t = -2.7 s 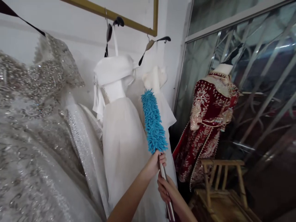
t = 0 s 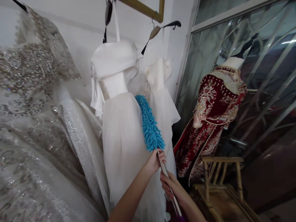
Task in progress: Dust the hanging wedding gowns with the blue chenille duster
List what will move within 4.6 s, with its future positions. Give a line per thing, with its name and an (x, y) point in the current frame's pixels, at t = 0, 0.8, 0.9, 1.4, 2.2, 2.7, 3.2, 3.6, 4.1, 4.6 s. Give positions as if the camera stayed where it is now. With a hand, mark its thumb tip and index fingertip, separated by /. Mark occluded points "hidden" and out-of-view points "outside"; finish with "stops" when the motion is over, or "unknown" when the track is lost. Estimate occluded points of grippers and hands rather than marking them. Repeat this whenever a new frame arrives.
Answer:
blue chenille duster: (153, 136) (155, 158) (155, 155) (159, 136) (177, 124) (171, 118) (168, 122) (168, 133) (171, 114) (168, 124)
left hand: (163, 149)/(159, 153) (163, 166)/(161, 170) (164, 164)/(162, 168) (171, 147)/(167, 152) (191, 131)/(188, 137) (180, 124)/(178, 127) (176, 127)/(174, 130) (175, 136)/(173, 138) (179, 120)/(177, 122) (175, 129)/(174, 131)
right hand: (159, 173)/(162, 178) (160, 189)/(163, 196) (162, 187)/(164, 194) (167, 172)/(171, 178) (196, 154)/(197, 157) (187, 141)/(186, 143) (183, 139)/(182, 142) (181, 147)/(183, 151) (187, 132)/(185, 136) (184, 141)/(183, 145)

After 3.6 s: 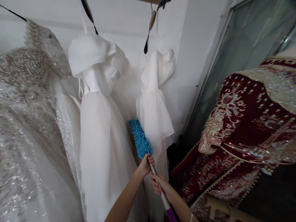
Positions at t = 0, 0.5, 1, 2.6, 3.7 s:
blue chenille duster: (143, 147) (142, 125) (143, 137) (140, 151) (177, 125)
left hand: (152, 154)/(149, 156) (151, 135)/(148, 138) (151, 145)/(149, 148) (147, 157)/(145, 161) (186, 142)/(181, 145)
right hand: (148, 171)/(151, 176) (150, 156)/(152, 160) (149, 165)/(151, 168) unknown

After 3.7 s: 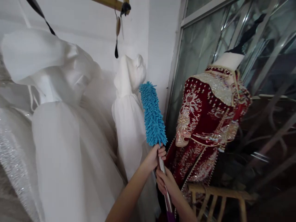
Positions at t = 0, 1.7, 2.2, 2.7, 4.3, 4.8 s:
blue chenille duster: (155, 128) (154, 125) (151, 146) (157, 138) (109, 159) (112, 161)
left hand: (164, 144)/(161, 147) (161, 137)/(160, 139) (157, 151)/(155, 154) (164, 149)/(162, 151) (119, 166)/(116, 173) (124, 169)/(121, 175)
right hand: (155, 168)/(158, 173) (157, 157)/(159, 162) (153, 169)/(156, 173) (159, 168)/(162, 173) (114, 195)/(119, 197) (119, 198)/(124, 201)

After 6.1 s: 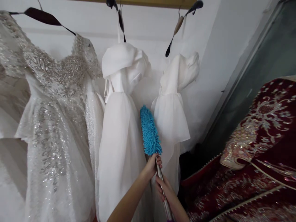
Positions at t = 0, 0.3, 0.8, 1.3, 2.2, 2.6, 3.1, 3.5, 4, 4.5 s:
blue chenille duster: (151, 141) (147, 128) (119, 147) (111, 169) (113, 144) (110, 159) (107, 162) (116, 145) (105, 167) (83, 154)
left hand: (160, 153)/(157, 158) (157, 149)/(154, 156) (132, 156)/(130, 165) (120, 172)/(120, 179) (123, 150)/(121, 157) (120, 163)/(118, 170) (119, 166)/(117, 174) (127, 154)/(124, 162) (115, 173)/(113, 180) (90, 165)/(88, 169)
right hand: (155, 175)/(156, 180) (151, 175)/(150, 175) (134, 184)/(134, 186) (125, 201)/(127, 207) (123, 177)/(126, 182) (120, 189)/(123, 194) (120, 195)/(123, 200) (128, 182)/(131, 187) (109, 205)/(113, 214) (74, 195)/(81, 201)

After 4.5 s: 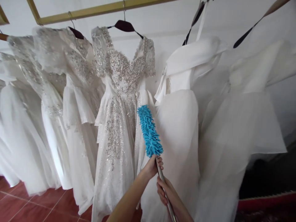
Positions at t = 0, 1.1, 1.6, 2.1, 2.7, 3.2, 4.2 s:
blue chenille duster: (152, 142) (151, 140) (141, 151) (133, 141) (124, 153) (126, 140) (122, 145)
left hand: (160, 154)/(158, 157) (159, 149)/(157, 152) (147, 161)/(145, 163) (136, 152)/(134, 155) (129, 162)/(127, 165) (129, 152)/(127, 155) (126, 156)/(123, 158)
right hand: (157, 177)/(158, 184) (158, 169)/(159, 176) (144, 179)/(144, 188) unknown

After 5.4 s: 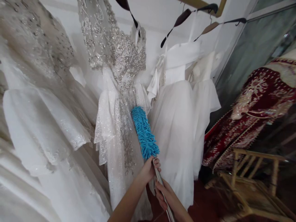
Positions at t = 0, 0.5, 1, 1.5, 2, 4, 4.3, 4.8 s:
blue chenille duster: (148, 144) (148, 152) (152, 148) (125, 156) (116, 162) (83, 167) (77, 156) (83, 168)
left hand: (157, 155)/(155, 159) (157, 161)/(156, 165) (164, 162)/(163, 168) (140, 167)/(139, 173) (132, 169)/(132, 176) (95, 176)/(92, 182) (89, 168)/(83, 176) (95, 174)/(93, 180)
right hand: (155, 181)/(155, 186) (158, 186)/(158, 193) unknown

